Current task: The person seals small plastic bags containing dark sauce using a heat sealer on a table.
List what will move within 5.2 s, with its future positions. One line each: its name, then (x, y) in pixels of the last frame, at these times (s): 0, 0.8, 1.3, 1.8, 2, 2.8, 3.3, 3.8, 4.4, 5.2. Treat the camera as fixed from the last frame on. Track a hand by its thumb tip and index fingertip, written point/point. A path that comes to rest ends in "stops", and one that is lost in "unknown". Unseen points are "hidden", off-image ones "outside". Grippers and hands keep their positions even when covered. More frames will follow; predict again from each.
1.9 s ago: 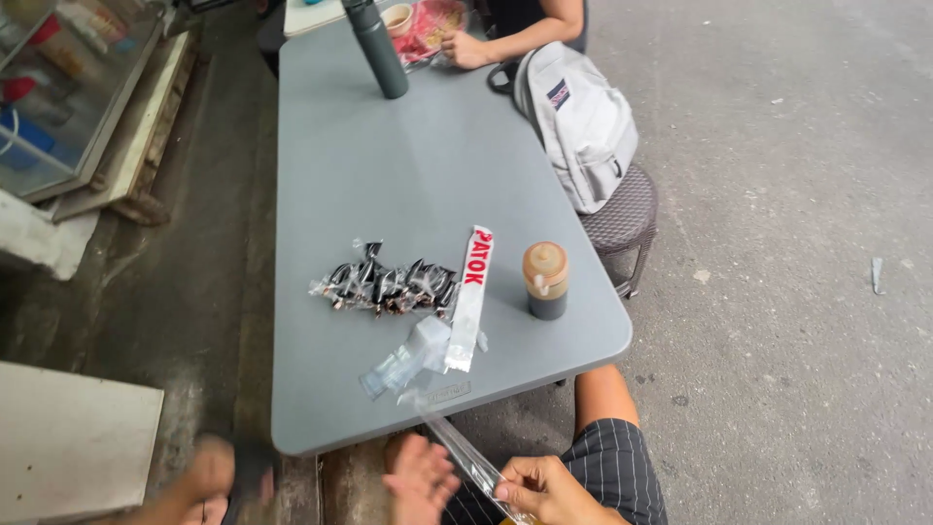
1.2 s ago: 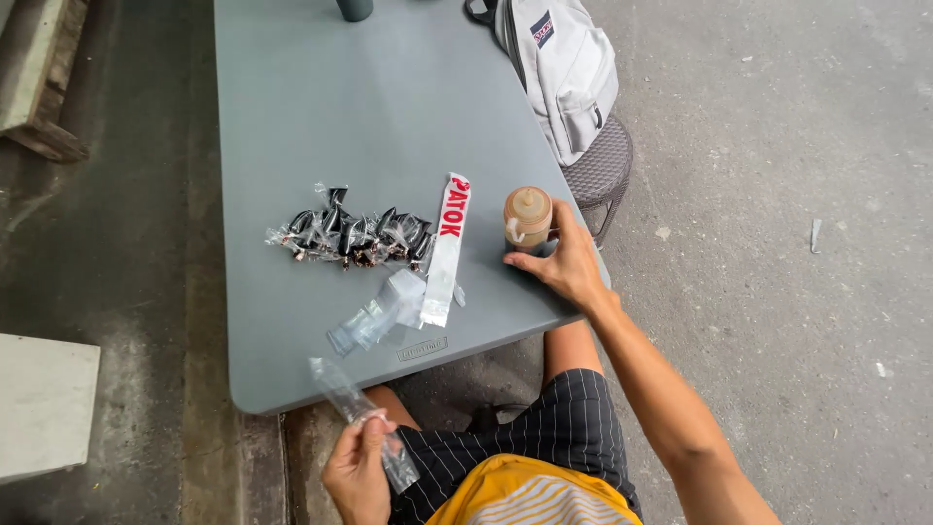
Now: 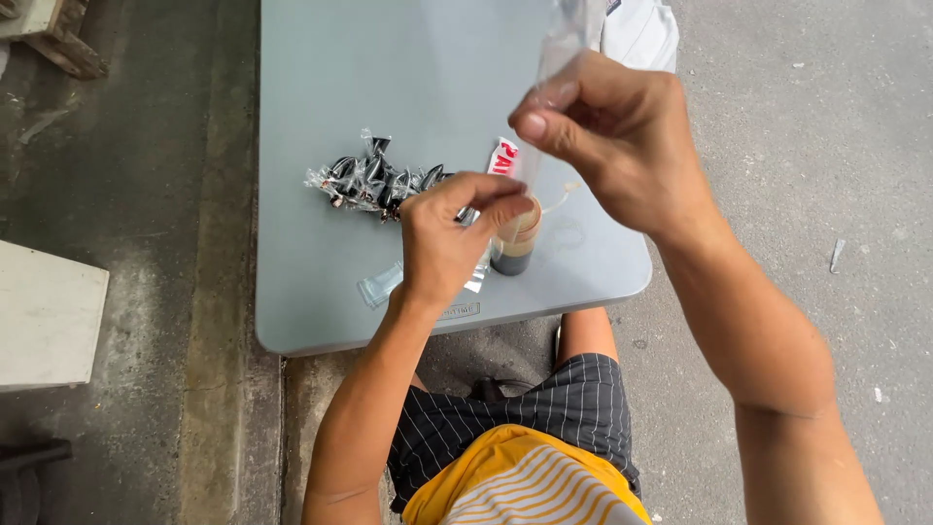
squeeze bottle of dark sauce: (515, 238) (515, 238) (515, 238) (515, 238) (515, 238) (515, 238) (515, 238) (515, 238) (536, 245) (504, 159)
small clear plastic bag: (542, 117) (524, 108) (522, 117) (543, 175) (531, 193) (531, 169) (517, 174) (514, 187) (521, 334) (501, 303)
left hand: (526, 199)/(519, 186) (530, 180)/(518, 169) (506, 198)/(510, 181) (520, 214)/(511, 201) (503, 218)/(500, 182) (514, 201)/(509, 191) (515, 196)/(514, 180) (521, 196)/(517, 171) (517, 321)/(532, 313) (500, 284)/(524, 274)
right hand: (523, 127)/(533, 124) (507, 118)/(517, 119) (507, 137)/(513, 140) (509, 212)/(521, 172) (506, 212)/(518, 205) (516, 213)/(526, 191) (505, 221)/(522, 193) (511, 215)/(525, 173) (551, 203)/(512, 213) (517, 113)/(515, 126)

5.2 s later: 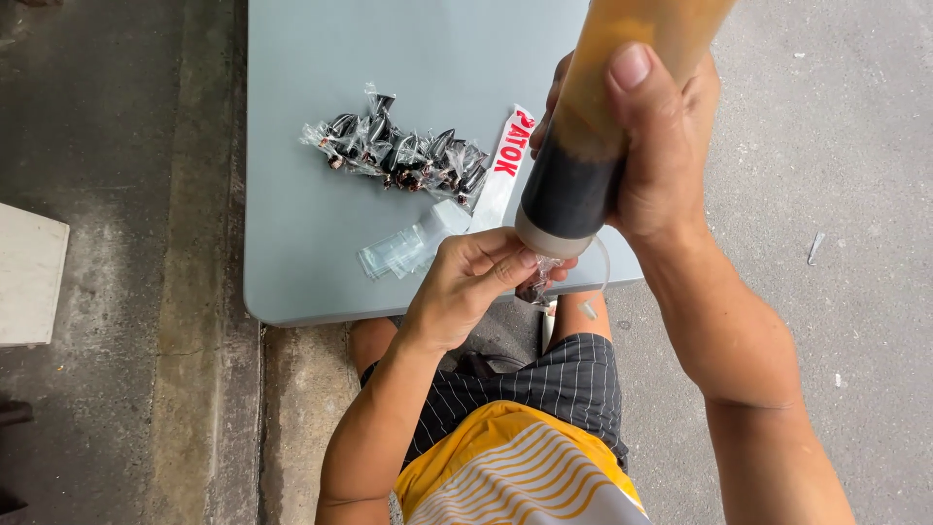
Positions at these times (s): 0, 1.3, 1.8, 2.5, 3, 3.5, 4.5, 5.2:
squeeze bottle of dark sauce: (612, 109) (627, 99) (620, 98) (643, 91) (668, 96) (595, 247) (606, 178) (606, 178)
small clear plastic bag: (535, 280) (541, 271) (538, 270) (549, 260) (537, 248) (527, 244) (510, 239) (501, 238)
left hand: (537, 259)/(560, 249) (553, 235)/(572, 232) (549, 233)/(570, 233) (558, 231)/(580, 234) (542, 221)/(562, 225) (540, 215)/(553, 222) (496, 250)/(518, 239) (481, 251)/(524, 237)
right hand: (626, 54)/(592, 76) outside/(646, 18) outside/(641, 14) outside/(641, 26) (747, 41)/(640, 52) (595, 304)/(587, 240) (503, 209)/(499, 202) (476, 200)/(485, 203)

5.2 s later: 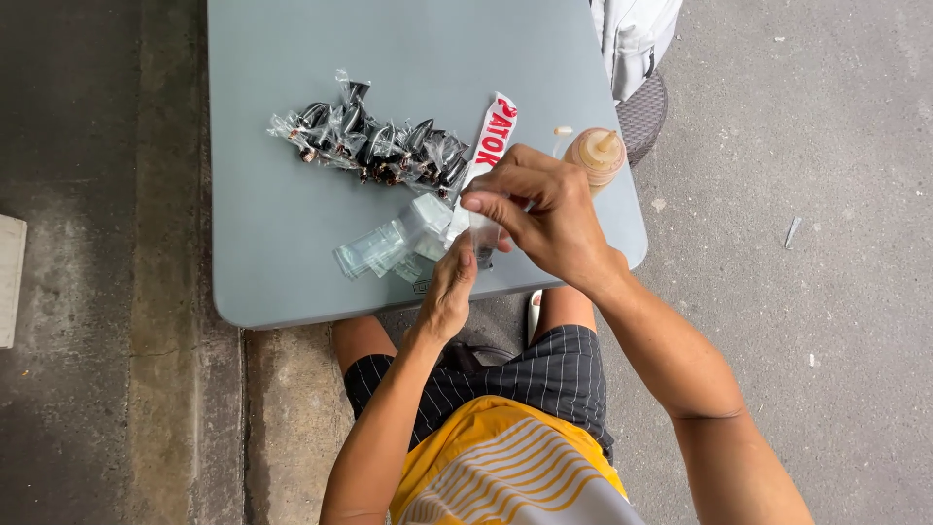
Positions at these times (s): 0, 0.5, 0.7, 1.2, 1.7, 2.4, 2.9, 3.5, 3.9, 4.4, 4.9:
small clear plastic bag: (484, 236) (469, 228) (449, 227) (424, 278) (428, 339) (420, 228) (441, 246) (463, 259) (460, 257) (440, 267) (415, 291)
left hand: (464, 250)/(509, 233) (465, 273)/(492, 271) (441, 278)/(456, 302) (402, 283)/(437, 282) (430, 261)/(409, 190) (402, 276)/(408, 324) (377, 235)/(403, 256) (427, 232)/(427, 235) (436, 293)/(435, 275) (407, 274)/(402, 270) (413, 274)/(414, 287)
right hand: (457, 198)/(466, 201) (474, 138)/(455, 129) (492, 130)/(495, 88) (434, 281)/(438, 262) (422, 297)/(390, 261) (416, 188)/(411, 192) (442, 242)/(439, 264) (480, 266)/(473, 263) (479, 249)/(476, 248) (466, 259)/(463, 258) (423, 310)/(411, 300)

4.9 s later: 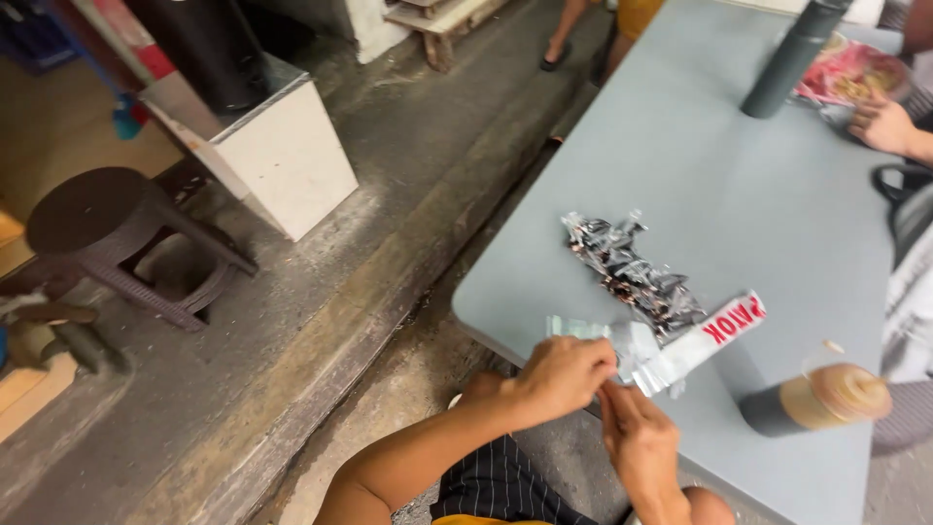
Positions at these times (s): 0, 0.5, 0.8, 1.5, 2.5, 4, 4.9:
small clear plastic bag: (606, 379) (631, 375) (628, 376) (621, 391) (602, 378) (650, 231) (646, 244)
left hand: (613, 366)/(608, 376) (609, 381)/(635, 375) (631, 391)/(648, 364) (627, 401)/(640, 378) (596, 369)/(600, 368) (534, 288)/(538, 283) (609, 295)/(610, 292)
right hand: (602, 397)/(601, 382) (624, 389)/(629, 376) (631, 387)/(626, 384) (629, 402)/(627, 390) (608, 382)/(612, 377) (659, 237)/(650, 223) (601, 308)/(605, 297)

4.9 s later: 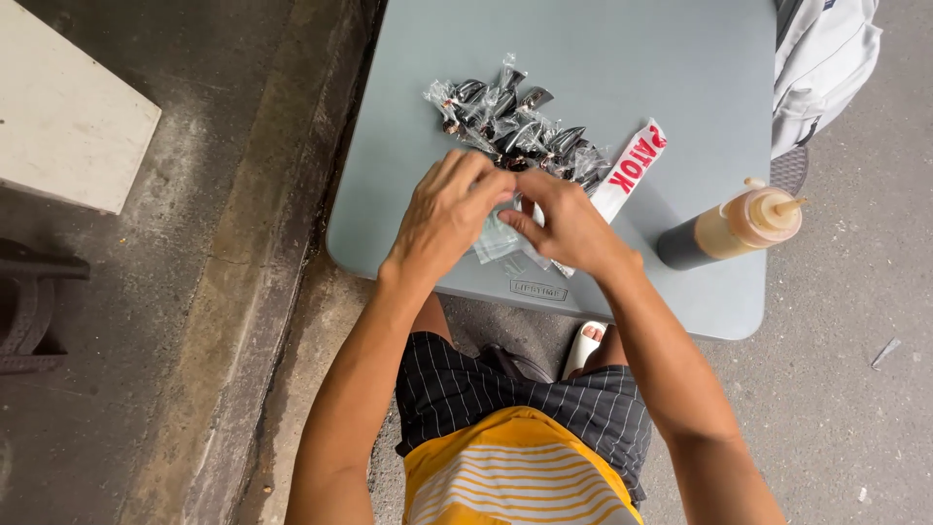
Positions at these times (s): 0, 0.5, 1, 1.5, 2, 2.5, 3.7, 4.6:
small clear plastic bag: (510, 211) (575, 142) (607, 150) (557, 206) (563, 236) (552, 261) (508, 297) (527, 290)
left hand: (508, 192)/(508, 189) (578, 187)/(579, 175) (568, 218)/(574, 203) (487, 270)/(492, 253) (495, 310)/(497, 293) (490, 327)/(492, 316) (497, 312)/(499, 296) (507, 362)/(502, 353)
right hand: (503, 214)/(504, 199) (563, 117)/(570, 116) (677, 18)/(667, 15) (639, 140)/(627, 123) (635, 169)/(619, 159) (619, 171)/(620, 163) (521, 271)/(511, 268) (563, 234)/(550, 225)

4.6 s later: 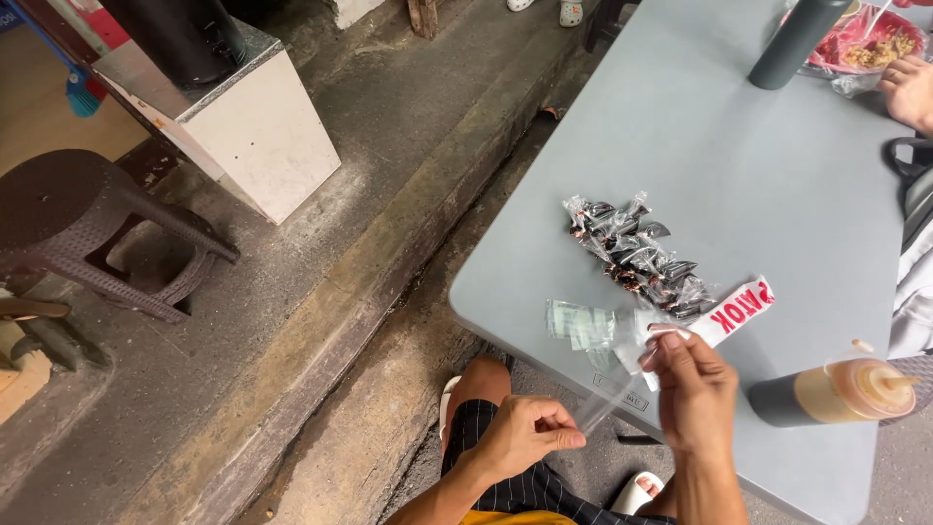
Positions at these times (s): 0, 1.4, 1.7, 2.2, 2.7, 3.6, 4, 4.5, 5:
small clear plastic bag: (618, 382) (587, 392) (594, 393) (612, 442) (620, 433) (636, 415) (643, 412) (636, 428) (705, 462)
left hand: (580, 445)/(577, 435) (580, 429)/(573, 428) (565, 439)/(571, 434) (593, 458)/(596, 460) (641, 521)/(638, 523) (588, 455)/(577, 443) (599, 461)/(584, 453) (559, 474)/(544, 473) unknown
right hand: (665, 342)/(655, 331) (597, 399)/(585, 380) (633, 359)/(624, 351) (649, 455)/(603, 424) unknown

